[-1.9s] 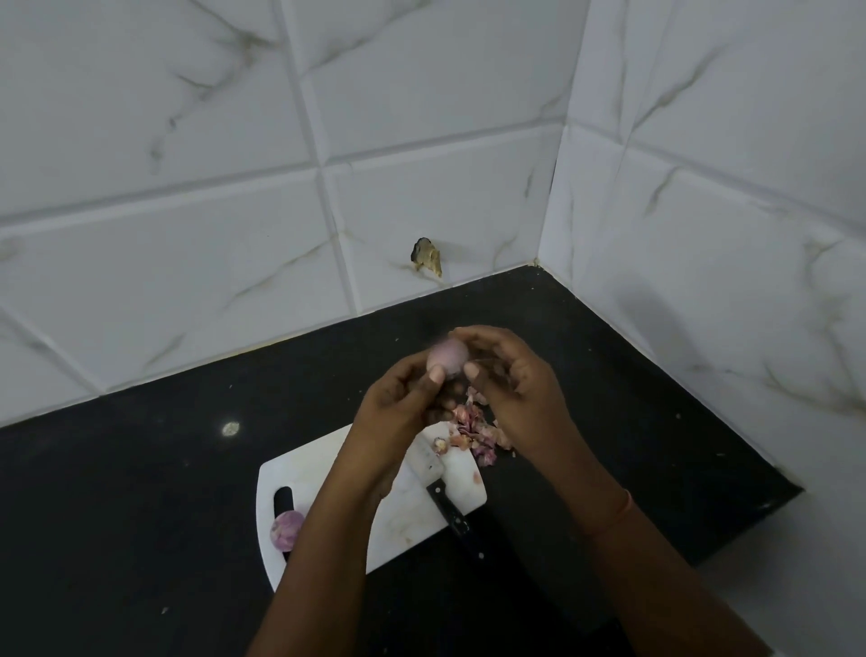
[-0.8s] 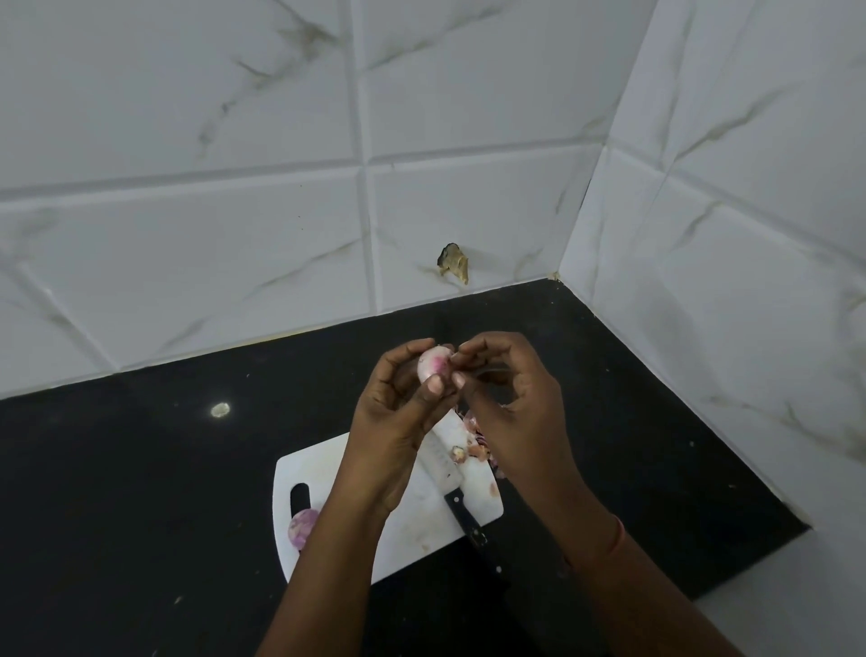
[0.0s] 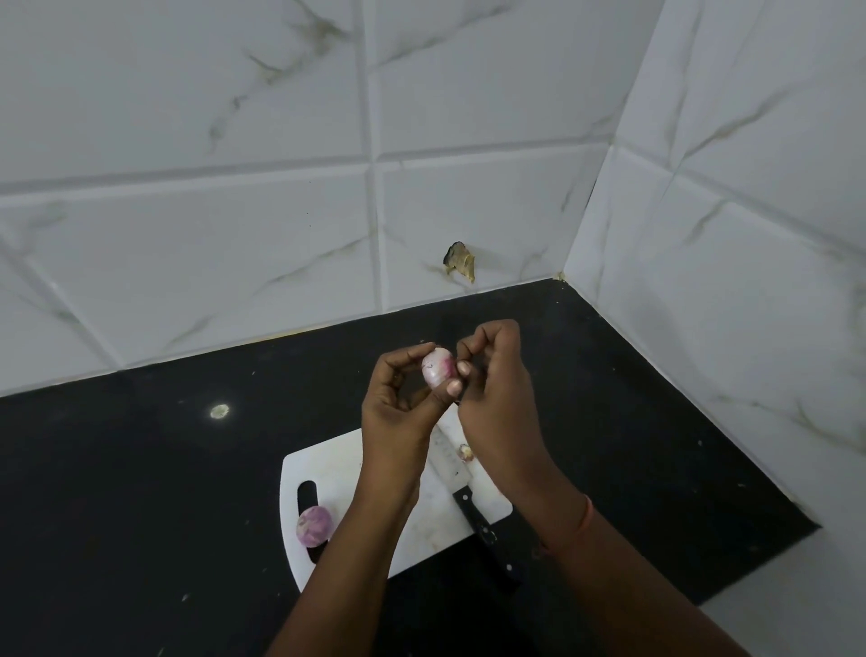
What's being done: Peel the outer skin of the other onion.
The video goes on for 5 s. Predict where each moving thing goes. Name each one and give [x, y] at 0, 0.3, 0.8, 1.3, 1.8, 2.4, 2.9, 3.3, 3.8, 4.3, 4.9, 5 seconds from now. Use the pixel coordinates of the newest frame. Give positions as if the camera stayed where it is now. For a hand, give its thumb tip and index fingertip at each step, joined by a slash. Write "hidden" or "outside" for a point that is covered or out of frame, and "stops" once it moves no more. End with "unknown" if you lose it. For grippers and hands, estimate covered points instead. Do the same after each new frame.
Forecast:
small red onion: [438, 367] [445, 369] [445, 359] [452, 354] [464, 365] [439, 370] [440, 371] [433, 367] [428, 374] stops
left hand: [457, 387]/[431, 350] [456, 377]/[436, 350] [461, 373]/[440, 342] [470, 373]/[446, 340] [454, 366]/[461, 351] [434, 374]/[433, 351] [419, 368]/[440, 359] [427, 375]/[430, 350] [402, 359]/[451, 345] [403, 361]/[453, 353] [412, 367]/[444, 356] [412, 369]/[446, 358]
right hand: [464, 373]/[467, 353] [474, 375]/[469, 362] [468, 363]/[466, 352] [476, 355]/[468, 353] [492, 348]/[479, 350] [467, 370]/[470, 363] [506, 368]/[493, 355] [440, 378]/[447, 361] [448, 377]/[451, 355] [462, 373]/[461, 355] [450, 377]/[457, 365] [452, 377]/[457, 367]

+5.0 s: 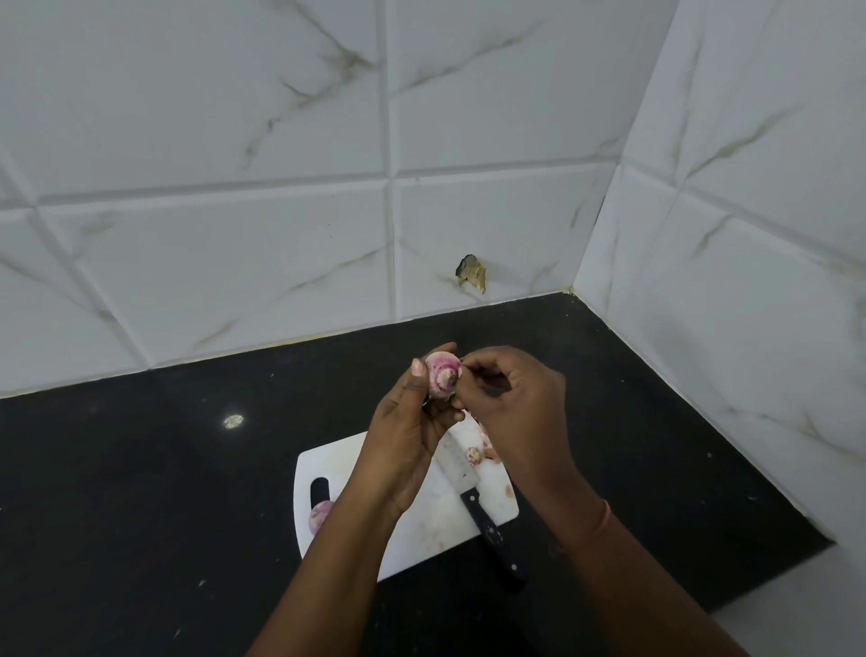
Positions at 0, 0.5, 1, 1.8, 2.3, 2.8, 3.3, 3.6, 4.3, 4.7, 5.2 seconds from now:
small red onion: [442, 373] [438, 372] [448, 374] [465, 366] [455, 368] [455, 371] [457, 375] [460, 375] [454, 371] [439, 364] [454, 371]
left hand: [423, 363]/[455, 357] [411, 359]/[455, 355] [424, 362]/[463, 371] [465, 390]/[457, 347] [463, 387]/[453, 342] [466, 392]/[452, 347] [469, 395]/[458, 349] [466, 390]/[460, 350] [445, 373]/[452, 358] [413, 356]/[455, 361] [459, 391]/[447, 355]
right hand: [460, 372]/[465, 363] [462, 371]/[463, 352] [504, 367]/[483, 365] [485, 371]/[490, 351] [473, 386]/[484, 364] [476, 382]/[489, 379] [491, 377]/[494, 381] [497, 378]/[491, 383] [480, 372]/[482, 364] [518, 371]/[509, 343] [473, 375]/[480, 351]

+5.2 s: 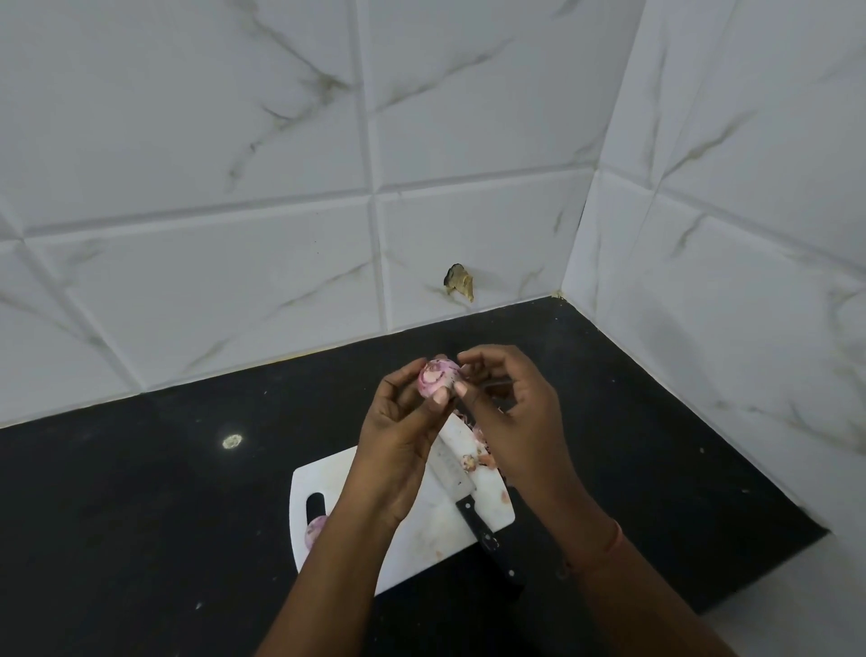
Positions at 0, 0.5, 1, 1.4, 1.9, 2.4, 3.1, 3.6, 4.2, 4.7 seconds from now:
small red onion: [438, 379] [439, 379] [445, 384] [446, 377] [447, 379] [439, 379] [466, 389] [439, 381] [434, 383] [428, 379]
left hand: [444, 399]/[432, 364] [457, 402]/[430, 363] [464, 402]/[436, 367] [460, 396]/[437, 363] [450, 388]/[448, 356] [455, 391]/[436, 359] [465, 395]/[477, 382] [456, 395]/[434, 366] [444, 390]/[430, 367] [410, 369]/[441, 377]
right hand: [457, 382]/[462, 359] [463, 384]/[469, 368] [475, 388]/[467, 378] [470, 377]/[466, 357] [465, 376]/[463, 372] [470, 395]/[467, 373] [497, 383]/[493, 365] [473, 374]/[472, 368] [462, 385]/[459, 377] [487, 393]/[482, 388]

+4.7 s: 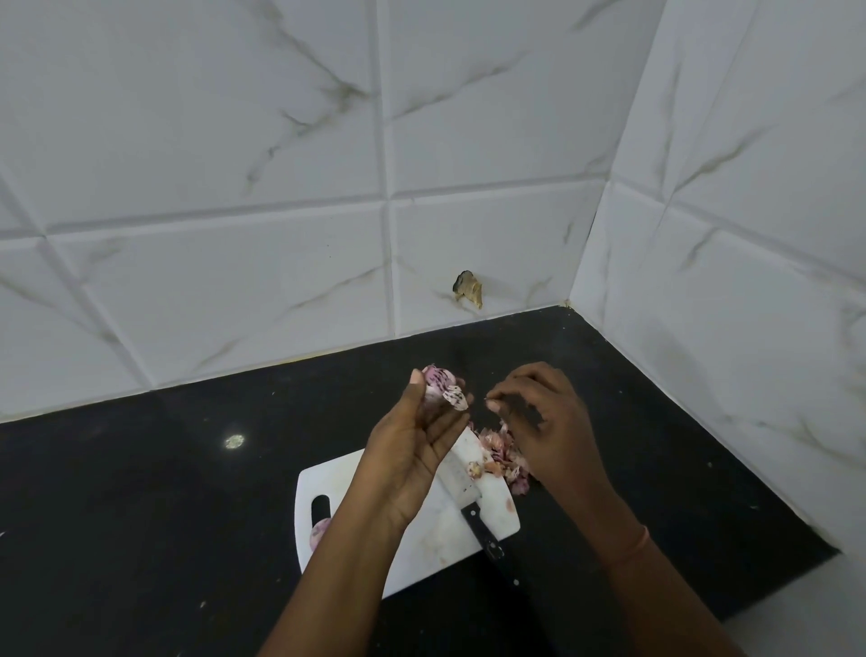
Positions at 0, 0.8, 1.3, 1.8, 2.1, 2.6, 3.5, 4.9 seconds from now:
left hand: [421, 374]/[451, 383] [412, 374]/[447, 370] [422, 379]/[450, 365] [425, 379]/[453, 363] [436, 381]/[450, 356] [439, 381]/[450, 356] [432, 380]/[438, 350] [407, 375]/[454, 368]
right hand: [496, 400]/[492, 395] [496, 377]/[494, 370] [479, 386]/[480, 387] [482, 373]/[487, 396] [464, 380]/[458, 395] [473, 378]/[462, 399] [468, 378]/[460, 379] [502, 382]/[489, 381]

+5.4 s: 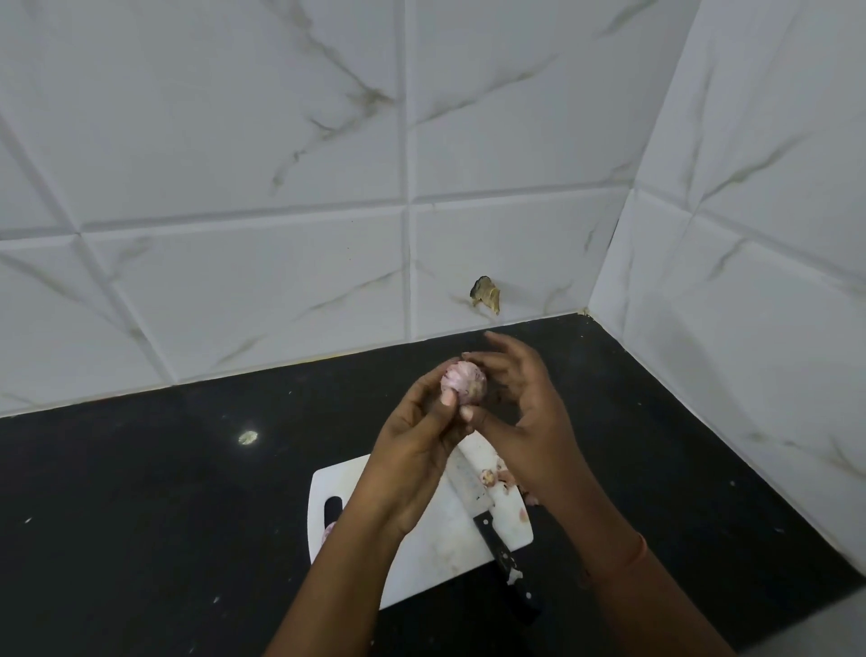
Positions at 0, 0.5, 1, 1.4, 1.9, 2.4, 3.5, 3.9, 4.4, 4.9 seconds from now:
small red onion: [464, 383] [446, 384] [444, 385] [441, 388] [452, 392] [476, 389] [476, 390] [477, 387] stops
left hand: [456, 400]/[463, 371] [470, 410]/[434, 364] [469, 409]/[432, 361] [470, 407]/[433, 362] [470, 417]/[450, 365] [456, 395]/[461, 367] [461, 397]/[457, 370] [448, 395]/[456, 370] [455, 395]/[458, 377] [461, 406]/[461, 396]
right hand: [465, 408]/[480, 343] [469, 389]/[468, 381] [488, 375]/[483, 395] [467, 396]/[467, 394] [486, 391]/[486, 375] [484, 390]/[471, 372] [468, 417]/[479, 366] [466, 414]/[484, 365] stops

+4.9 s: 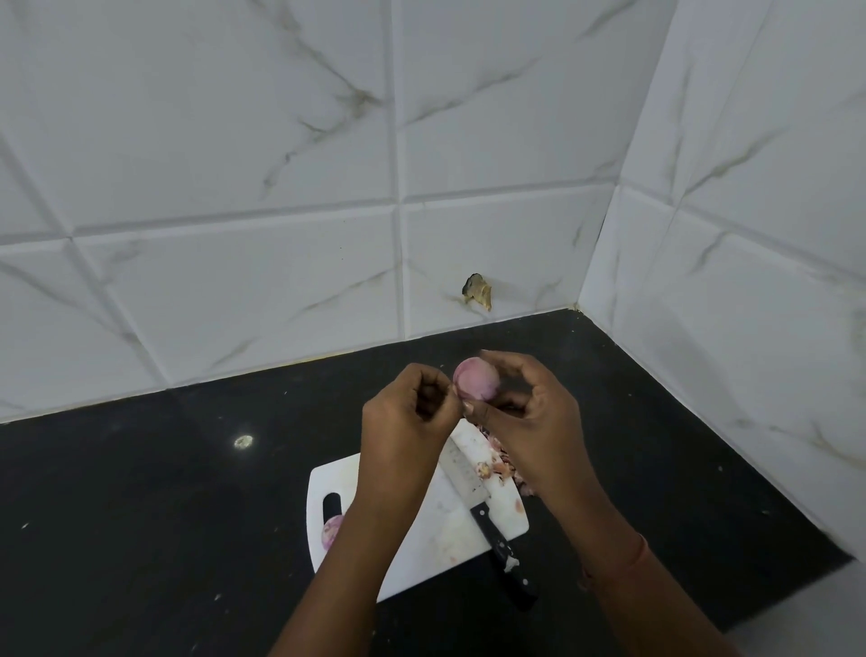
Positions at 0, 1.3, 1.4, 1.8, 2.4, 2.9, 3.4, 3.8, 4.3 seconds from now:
small red onion: [476, 379] [512, 391] [508, 392] [497, 383] [496, 383] [494, 386] [483, 372] stops
left hand: [455, 397]/[455, 387] [470, 377]/[478, 374] [473, 373]/[484, 374] [477, 392]/[482, 358] [463, 380]/[478, 362] [461, 387]/[476, 360] [484, 392]/[474, 349] stops
right hand: [462, 405]/[482, 357] [513, 390]/[488, 369] [500, 398]/[493, 368] [486, 402]/[495, 358] [494, 390]/[497, 361] [494, 392]/[496, 366] [507, 376]/[487, 374] [500, 380]/[501, 364] [508, 374]/[507, 368]

